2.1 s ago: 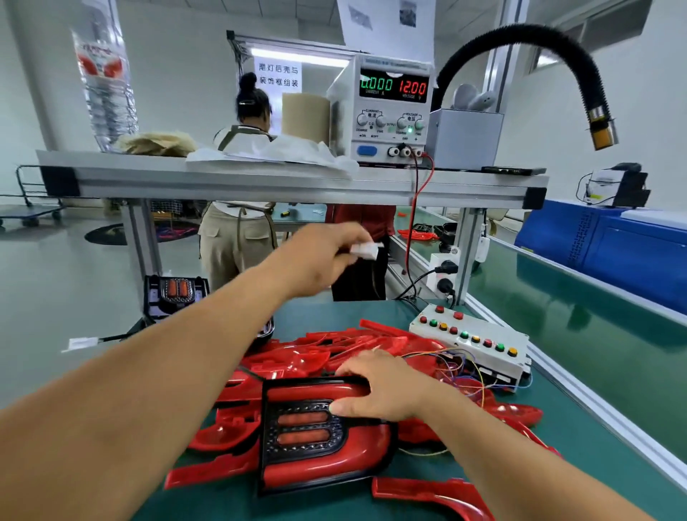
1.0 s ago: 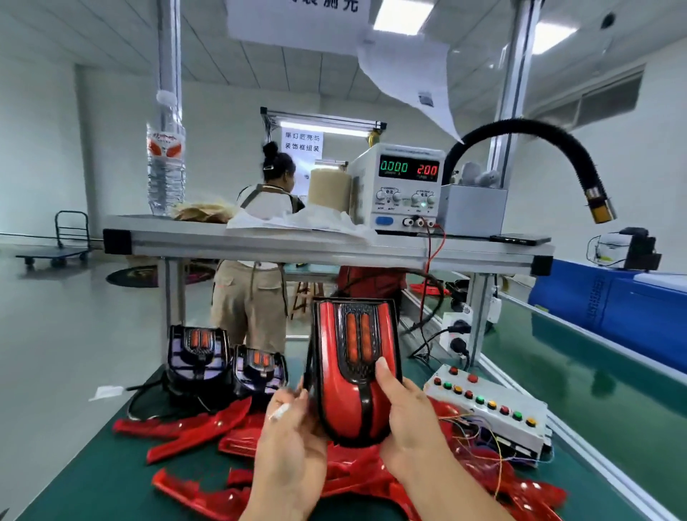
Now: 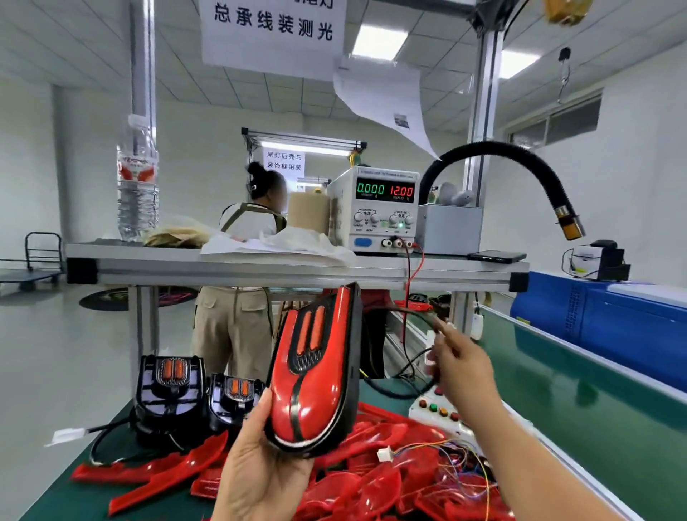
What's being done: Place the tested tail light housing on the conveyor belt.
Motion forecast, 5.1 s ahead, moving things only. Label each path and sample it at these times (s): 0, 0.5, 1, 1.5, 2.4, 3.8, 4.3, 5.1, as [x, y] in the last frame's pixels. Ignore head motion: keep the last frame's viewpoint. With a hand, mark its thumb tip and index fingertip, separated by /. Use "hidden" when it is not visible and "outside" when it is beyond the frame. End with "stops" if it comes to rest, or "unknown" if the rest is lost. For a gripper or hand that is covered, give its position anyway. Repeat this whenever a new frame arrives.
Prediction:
red and black tail light: [313, 371] [504, 407] [647, 369] [578, 360] outside outside outside hidden
left hand: [277, 391]/[310, 378] [479, 409]/[487, 407] [611, 357]/[622, 373] [582, 376]/[545, 355] [642, 396]/[653, 400] outside outside [241, 445]/[253, 428]
right hand: [438, 339]/[427, 318] [543, 421]/[518, 423] [676, 381]/[657, 387] [599, 388]/[590, 384] outside unknown

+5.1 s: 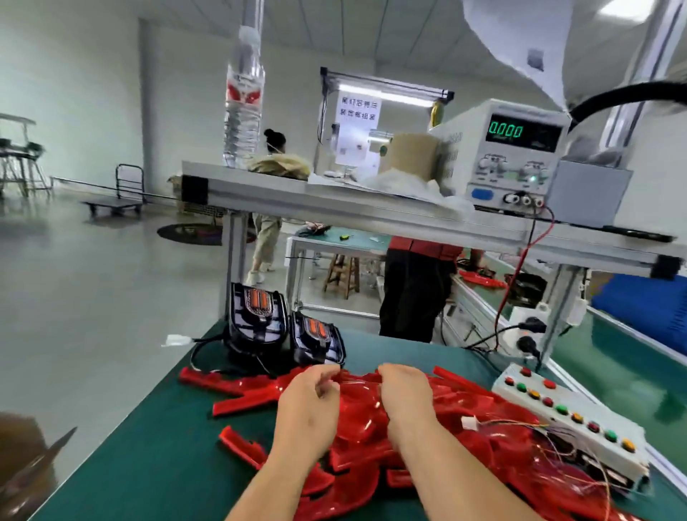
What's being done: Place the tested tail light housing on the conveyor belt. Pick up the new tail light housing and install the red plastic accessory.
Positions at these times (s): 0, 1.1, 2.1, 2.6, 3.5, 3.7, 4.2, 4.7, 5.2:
black tail light housing with orange strips: [318, 341] [336, 342] [381, 381] outside outside [401, 518] [375, 425] [369, 415] [367, 414]
curved red plastic trim piece: hidden hidden hidden hidden [405, 452] [428, 427] [464, 405] [434, 450] [411, 451]
left hand: [332, 382]/[344, 368] [316, 389]/[335, 361] [347, 380]/[357, 378] [358, 404]/[364, 442] [372, 513]/[374, 491] [371, 471]/[374, 460] [350, 374]/[360, 384] [348, 367]/[355, 377] [345, 365]/[362, 379]
right hand: [381, 370]/[376, 371] [360, 345]/[363, 348] [448, 407]/[474, 443] [439, 494]/[447, 506] [421, 464]/[420, 455] [449, 428]/[453, 427] [509, 404]/[496, 399] [475, 436]/[461, 433] [450, 434]/[459, 451]

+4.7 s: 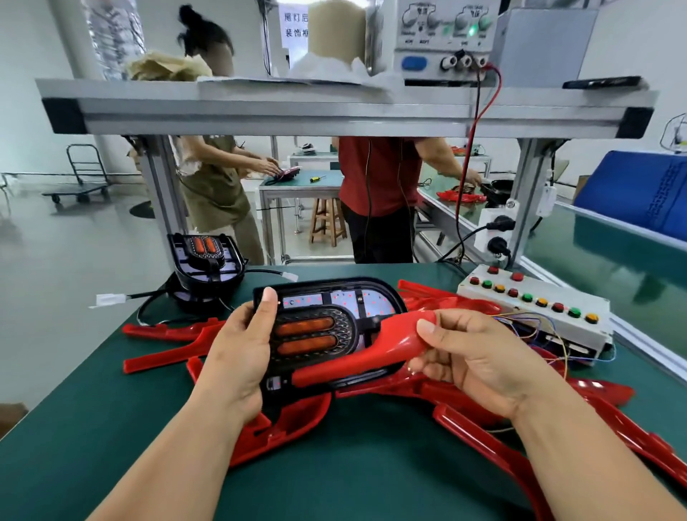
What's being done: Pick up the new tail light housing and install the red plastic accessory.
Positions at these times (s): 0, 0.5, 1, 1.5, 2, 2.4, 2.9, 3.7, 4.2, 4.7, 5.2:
black tail light housing with orange strips: [327, 336] [325, 336] [331, 339] [357, 327] [365, 308] [368, 306] [368, 302] [386, 294] [389, 294] [375, 309] [373, 320]
curved red plastic trim piece: [376, 352] [359, 359] [350, 370] [371, 361] [384, 342] [387, 341] [382, 331] [391, 321] [392, 321] [381, 340] [379, 352]
curved red plastic trim piece: hidden hidden hidden hidden hidden hidden hidden [294, 331] [293, 331] [301, 260] [383, 276]
left hand: [277, 286]/[296, 298] [273, 284]/[302, 298] [280, 285]/[301, 298] [334, 309]/[327, 291] [355, 342]/[325, 276] [356, 351]/[325, 274] [332, 322]/[327, 275] [276, 356]/[294, 314] [286, 348]/[294, 327] [279, 279]/[293, 242] [359, 284]/[375, 260]
right hand: [416, 330]/[405, 331] [398, 335]/[410, 351] [387, 346]/[397, 332] [405, 327]/[391, 311] [415, 318]/[396, 293] [416, 320]/[405, 288] [418, 307]/[404, 292] [432, 303]/[416, 294] [434, 303]/[417, 294] [420, 313]/[410, 290] [412, 318]/[406, 286]

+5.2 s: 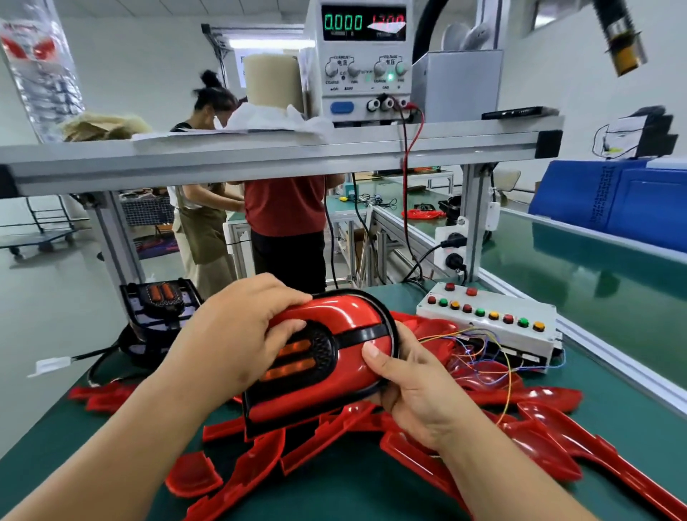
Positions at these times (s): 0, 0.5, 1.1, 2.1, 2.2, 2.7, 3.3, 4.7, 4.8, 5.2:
black tail light housing with orange strips: [320, 358] [322, 358] [332, 377] [328, 389] [331, 389] [336, 376] [346, 357] [349, 360] [343, 368] [341, 461]
curved red plastic trim piece: [327, 391] [330, 391] [350, 412] [352, 426] [352, 426] [351, 413] [357, 386] [360, 389] [355, 395] [358, 496]
curved red plastic trim piece: [327, 313] [337, 310] [332, 330] [323, 344] [325, 344] [331, 334] [342, 320] [346, 320] [340, 327] [336, 407]
curved red plastic trim piece: [245, 473] [245, 473] [245, 473] [245, 473] [245, 473] [245, 473] [245, 473] [257, 456] [249, 433] [223, 457]
curved red plastic trim piece: [193, 474] [193, 474] [193, 474] [193, 474] [193, 474] [193, 474] [193, 474] [154, 440] [139, 434] [128, 428]
left hand: [303, 323]/[317, 298] [310, 319]/[345, 282] [293, 341]/[282, 297] [287, 362]/[278, 341] [288, 358]/[280, 339] [264, 333]/[288, 324] outside/[448, 472] [293, 488]/[274, 369] [282, 462]/[259, 356] [237, 477]/[243, 373]
right hand: [356, 352]/[353, 319] [357, 347]/[352, 318] [381, 315]/[364, 317] [365, 335]/[355, 329] [366, 333]/[355, 330] [377, 317]/[357, 331] [396, 308]/[375, 325] [389, 314]/[367, 333] [381, 317]/[358, 338] [371, 406]/[351, 424]

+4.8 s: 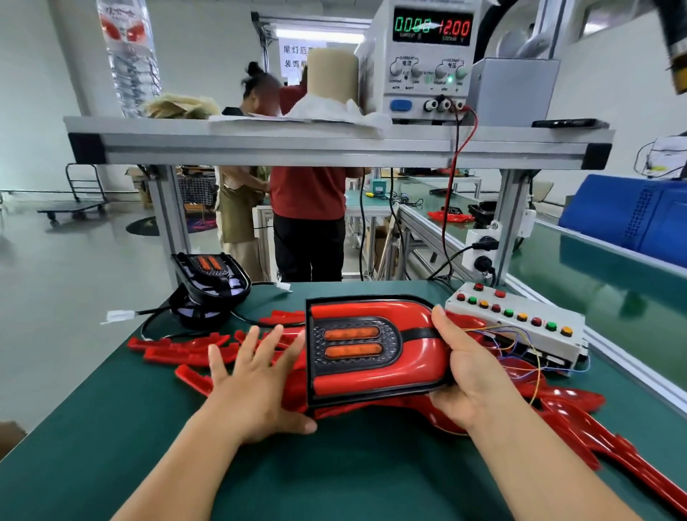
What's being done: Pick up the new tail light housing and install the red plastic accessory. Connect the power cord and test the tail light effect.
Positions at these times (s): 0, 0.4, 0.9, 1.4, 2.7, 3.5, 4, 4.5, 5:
black tail light housing with orange strips: [376, 349] [366, 433] [365, 433] [342, 436] stops
curved red plastic trim piece: [381, 377] [369, 474] [405, 459] hidden [370, 474] stops
curved red plastic trim piece: [376, 312] [366, 384] [370, 402] [347, 400] stops
white test connector with colored wires: hidden [420, 340] [420, 340] [420, 340] [420, 340] [424, 334] [427, 331] [429, 287] [442, 290]
curved red plastic trim piece: [295, 392] [273, 409] [245, 410] stops
curved red plastic trim piece: [198, 381] [175, 381] [210, 381] stops
left hand: [317, 423]/[301, 329] [276, 431]/[284, 342] [239, 286]/[233, 265] [222, 298]/[214, 272] [419, 254]/[415, 213] [420, 225]/[428, 216] [391, 243]/[395, 232] [402, 286]/[411, 278] [410, 291]/[421, 283]
right hand: [424, 303]/[399, 320] [410, 379]/[388, 395] [400, 375]/[421, 406] [254, 308]/[265, 311] unknown

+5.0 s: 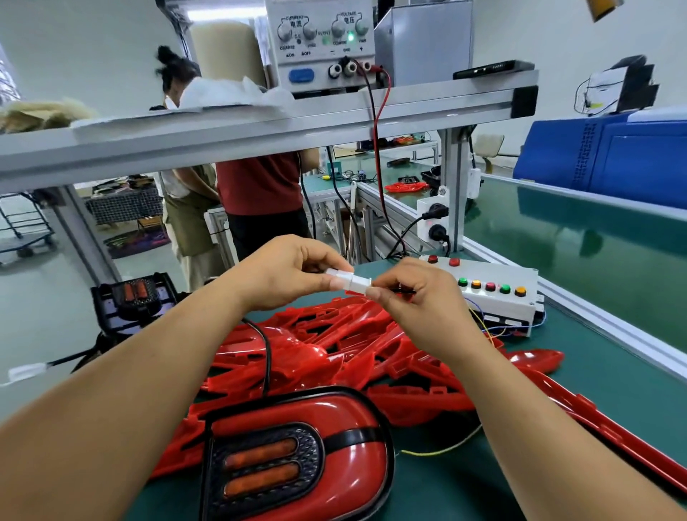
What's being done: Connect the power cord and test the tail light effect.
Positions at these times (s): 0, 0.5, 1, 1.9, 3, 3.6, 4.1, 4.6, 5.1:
black tail light housing with orange strips: [294, 459] [294, 459] [294, 459] [315, 460] [314, 426] [316, 425] [312, 427] [315, 424] [315, 423]
curved red plastic trim piece: [327, 494] [327, 494] [327, 494] [318, 507] [316, 469] [317, 468] [314, 470] [320, 467] [319, 466]
curved red plastic trim piece: [301, 411] [301, 411] [301, 411] [321, 404] [320, 378] stops
white test connector with colored wires: [362, 285] [343, 313] [330, 330] [200, 396] stops
left hand: [345, 285]/[354, 274] [338, 307]/[345, 295] [339, 324]/[345, 308] [209, 401]/[231, 418] [218, 378]/[239, 370] [219, 386]/[232, 378] [216, 391]/[228, 382] [220, 391]/[234, 378] [219, 392]/[233, 378]
right hand: [368, 290]/[368, 292] [356, 305]/[357, 305] [345, 320]/[347, 319] [360, 322]/[406, 287] [368, 335]/[404, 276] [368, 338]/[401, 287] [388, 332]/[414, 279] [421, 315]/[468, 274] [425, 303]/[477, 269]

